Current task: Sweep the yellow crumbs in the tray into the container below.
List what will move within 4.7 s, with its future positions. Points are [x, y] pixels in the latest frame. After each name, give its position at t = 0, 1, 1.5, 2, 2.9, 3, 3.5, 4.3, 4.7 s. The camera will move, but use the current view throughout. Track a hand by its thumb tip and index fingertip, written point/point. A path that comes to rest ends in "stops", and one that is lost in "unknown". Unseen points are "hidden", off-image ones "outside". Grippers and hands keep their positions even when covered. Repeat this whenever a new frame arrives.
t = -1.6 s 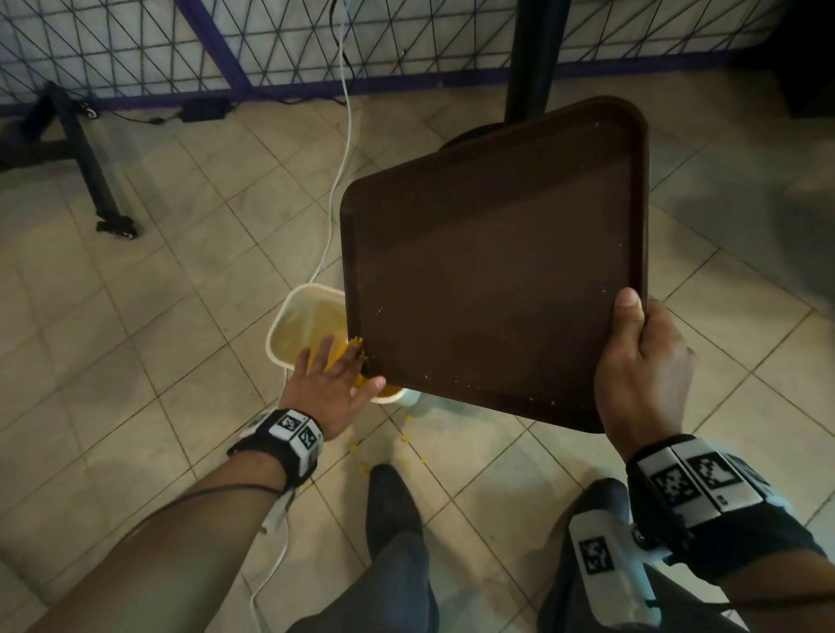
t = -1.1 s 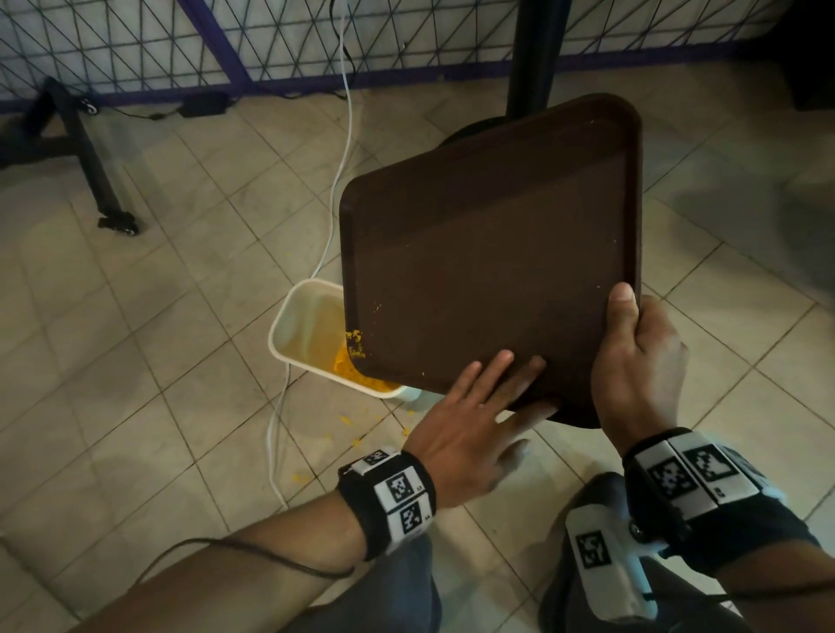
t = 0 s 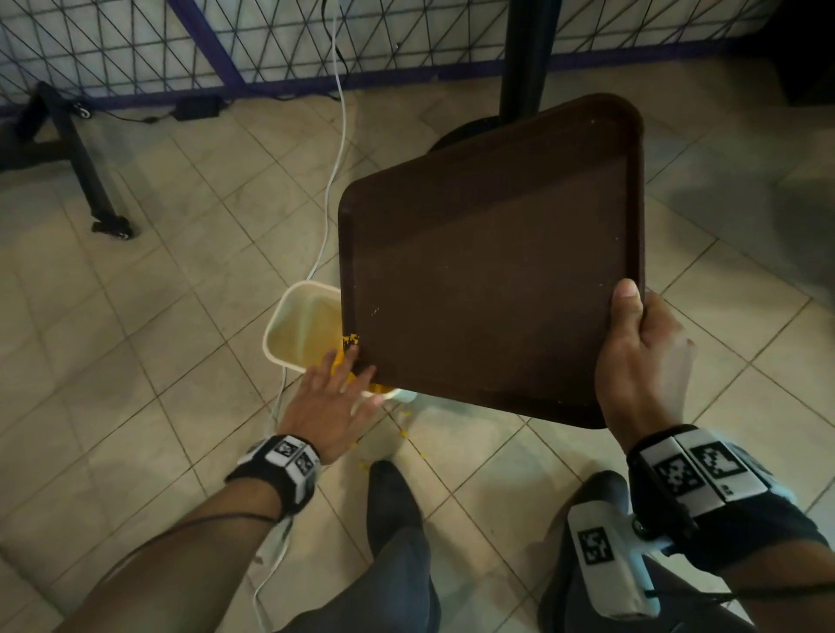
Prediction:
brown plastic tray: [493, 264] [489, 251] [492, 245] [491, 245] [487, 246] [486, 242] stops
left hand: [379, 397]/[373, 370] [382, 338]/[369, 292] [360, 357]/[360, 319] [361, 393]/[373, 358] [363, 361]/[359, 334] [366, 362]/[360, 335] [379, 379]/[376, 363] [355, 351]/[350, 303] [372, 344]/[363, 287]

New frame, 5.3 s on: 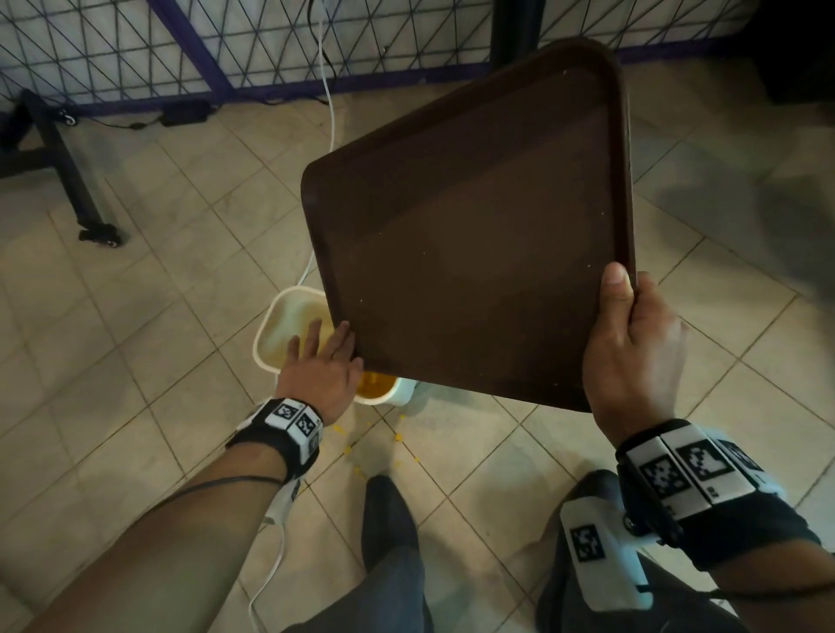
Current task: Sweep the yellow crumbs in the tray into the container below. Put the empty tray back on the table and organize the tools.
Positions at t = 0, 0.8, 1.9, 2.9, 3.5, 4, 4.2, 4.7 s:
brown plastic tray: [472, 232] [479, 244] [478, 240] [487, 271] [493, 361] hidden hidden hidden
left hand: [359, 358]/[352, 331] [362, 349]/[353, 337] [352, 385]/[352, 337] [317, 294]/[317, 291] [208, 376]/[220, 381] unknown
right hand: [622, 263]/[599, 302] [629, 267]/[603, 301] [631, 262]/[605, 297] [637, 269]/[609, 297] outside/[813, 439] unknown

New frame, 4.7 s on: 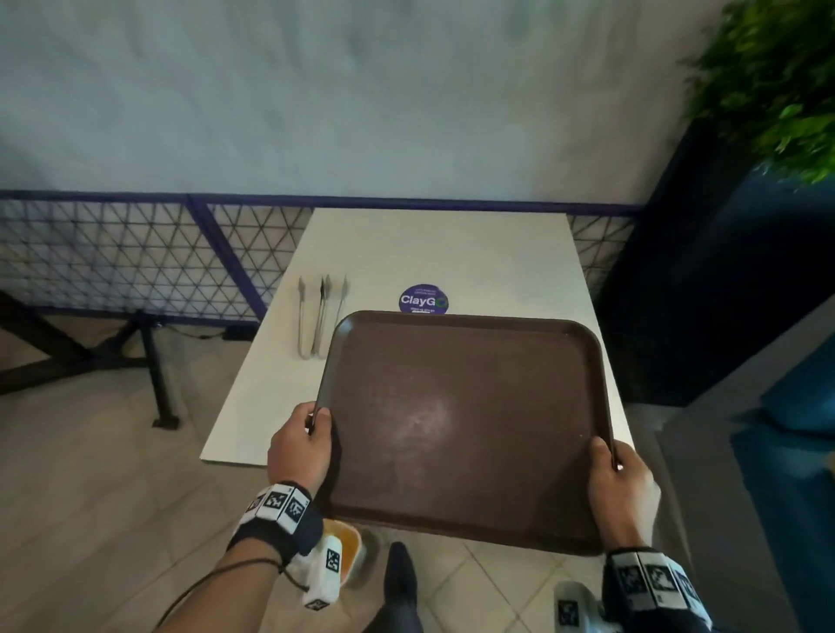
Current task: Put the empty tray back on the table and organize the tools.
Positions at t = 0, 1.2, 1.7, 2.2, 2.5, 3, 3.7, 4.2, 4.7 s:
brown plastic tray: [462, 424] [447, 321] [447, 323] [445, 316] stops
metal tongs: [311, 317] [311, 317] [311, 317] [311, 317] [311, 317] [312, 316] [370, 298] [419, 316] [419, 319]
metal tongs: [331, 317] [331, 317] [331, 317] [331, 317] [331, 317] [333, 317] [423, 309] [463, 319] [462, 320]
left hand: [323, 409]/[322, 409] [359, 323]/[355, 324] [360, 322]/[357, 328] [308, 290]/[299, 283] [304, 305]/[297, 296] [299, 313]/[299, 307] [361, 298]/[366, 284] [413, 315]/[409, 298] [414, 319]/[409, 302]
right hand: [601, 442]/[595, 451] [530, 328]/[535, 327] [525, 331]/[532, 331] [433, 265]/[433, 270] [342, 291]/[348, 290] [334, 311]/[337, 306] [422, 301]/[425, 296] [470, 309]/[474, 305] [470, 311]/[472, 304]

